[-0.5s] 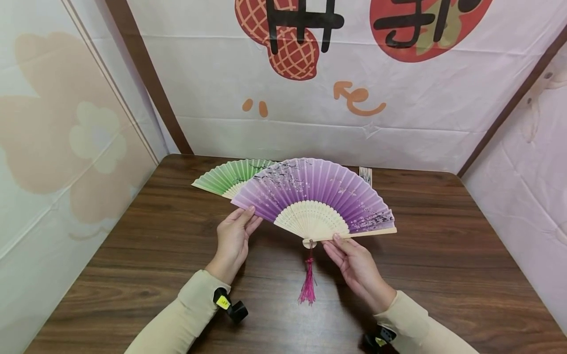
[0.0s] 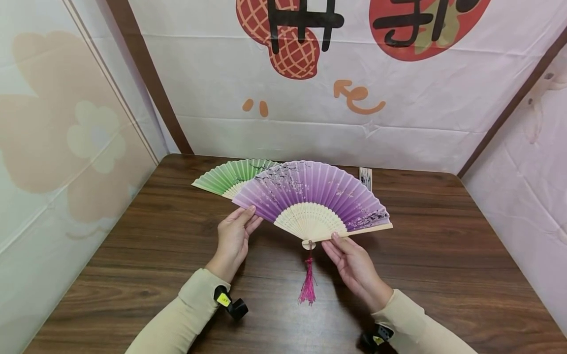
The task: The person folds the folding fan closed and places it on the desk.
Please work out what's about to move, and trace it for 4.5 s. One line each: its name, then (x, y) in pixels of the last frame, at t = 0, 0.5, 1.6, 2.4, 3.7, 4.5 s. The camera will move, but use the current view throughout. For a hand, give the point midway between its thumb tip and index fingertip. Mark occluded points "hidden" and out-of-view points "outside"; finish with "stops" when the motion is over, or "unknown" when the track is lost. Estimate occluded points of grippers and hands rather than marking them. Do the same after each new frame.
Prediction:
purple folding fan with pink tassel: (310, 202) (310, 205) (309, 203) (308, 205) (306, 210) (304, 212)
left hand: (242, 209) (243, 210) (247, 204) (250, 201) stops
right hand: (322, 235) (320, 234) (314, 230) (312, 232) (307, 235) (305, 237)

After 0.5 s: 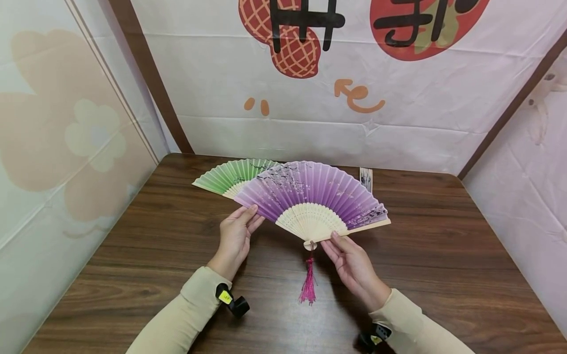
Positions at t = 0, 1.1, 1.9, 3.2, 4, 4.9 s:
left hand: (244, 208) (248, 202) (251, 199) stops
right hand: (321, 232) (315, 228) (312, 230) (308, 234) stops

